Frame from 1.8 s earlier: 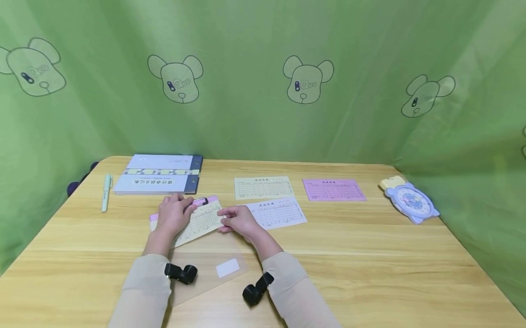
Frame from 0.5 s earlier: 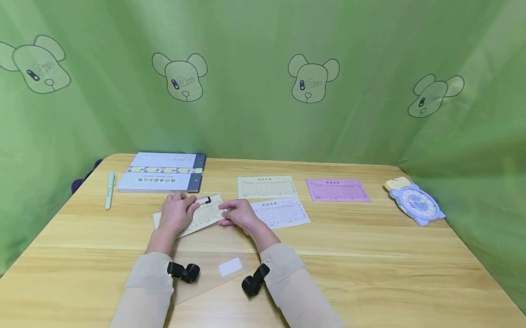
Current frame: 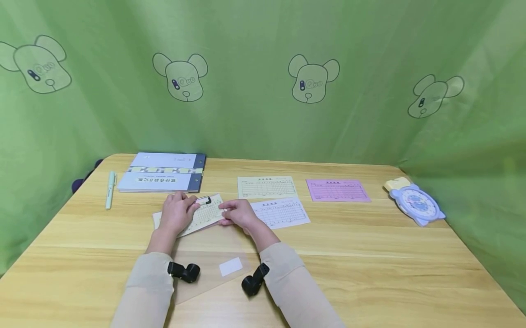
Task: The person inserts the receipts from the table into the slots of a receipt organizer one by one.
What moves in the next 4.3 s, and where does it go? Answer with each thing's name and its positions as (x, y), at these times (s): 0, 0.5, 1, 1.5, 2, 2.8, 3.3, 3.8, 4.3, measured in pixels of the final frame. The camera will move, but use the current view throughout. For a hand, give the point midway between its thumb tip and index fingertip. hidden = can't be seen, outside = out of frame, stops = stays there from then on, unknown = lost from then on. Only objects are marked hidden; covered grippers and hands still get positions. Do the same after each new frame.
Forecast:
right hand: (234, 210) (243, 212) (281, 199) (313, 199) (310, 204) (306, 208) (307, 206) (316, 209) (313, 206)

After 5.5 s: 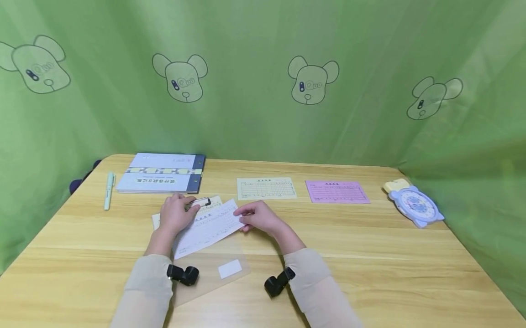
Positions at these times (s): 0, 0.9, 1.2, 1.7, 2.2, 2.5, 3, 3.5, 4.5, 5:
white receipt: (208, 229) (198, 225) (196, 225) (195, 224) (192, 221) stops
right hand: (251, 216) (239, 218) (239, 217) (238, 216) (237, 212) (236, 211) (236, 210) (238, 212) (330, 181) (365, 181)

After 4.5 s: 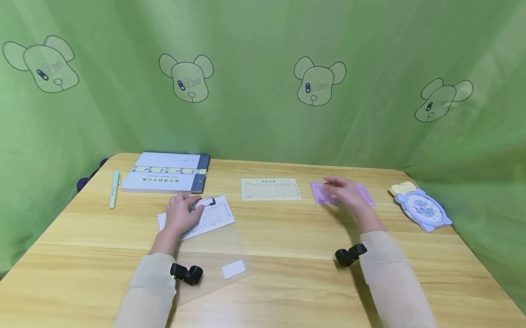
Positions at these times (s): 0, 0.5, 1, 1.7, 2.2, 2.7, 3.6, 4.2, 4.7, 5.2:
pink receipt: (342, 194) (342, 194) (342, 194) (341, 194) (340, 194) (340, 197) (343, 188) (338, 196) (336, 207) (337, 203)
right hand: (336, 183) (371, 184) (373, 188) (370, 194) (370, 195) (373, 197) (378, 189) (377, 198) (376, 209) (375, 206)

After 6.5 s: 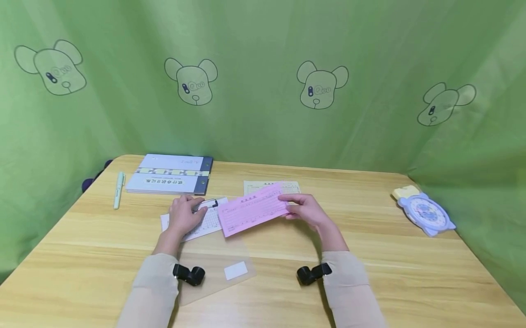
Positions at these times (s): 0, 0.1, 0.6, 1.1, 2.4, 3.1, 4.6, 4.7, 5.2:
pink receipt: (254, 210) (249, 214) (229, 224) (206, 229) (200, 229) (200, 225) (199, 218) stops
right hand: (295, 203) (290, 205) (271, 212) (251, 217) (245, 220) (244, 217) (242, 213) (243, 213) (266, 200)

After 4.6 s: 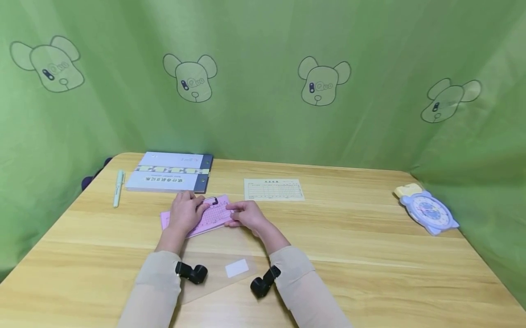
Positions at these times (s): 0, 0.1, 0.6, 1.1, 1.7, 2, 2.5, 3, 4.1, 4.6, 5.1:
yellow receipt: (274, 190) (274, 190) (274, 190) (274, 190) (274, 190) (273, 190) (272, 190) (273, 190) (275, 187) (255, 203) (243, 218)
right hand: (242, 211) (243, 211) (266, 198) (301, 181) (309, 185) (308, 186) (307, 188) (307, 187) (315, 192) (298, 202) (285, 210)

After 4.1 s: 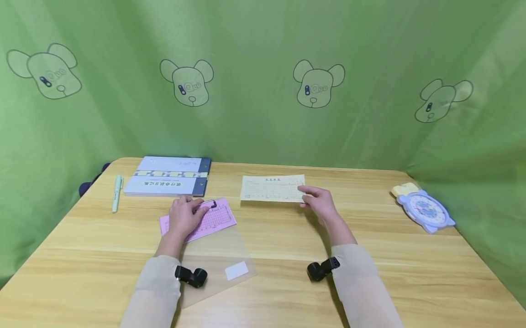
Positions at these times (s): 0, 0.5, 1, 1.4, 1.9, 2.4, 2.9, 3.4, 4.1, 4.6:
yellow receipt: (273, 189) (253, 205) (242, 220) (221, 230) (203, 228) (200, 228) (199, 228) (198, 227) (197, 222) (196, 220)
right hand: (313, 193) (297, 203) (283, 212) (264, 217) (246, 220) (243, 220) (242, 220) (243, 219) (241, 215) (240, 213)

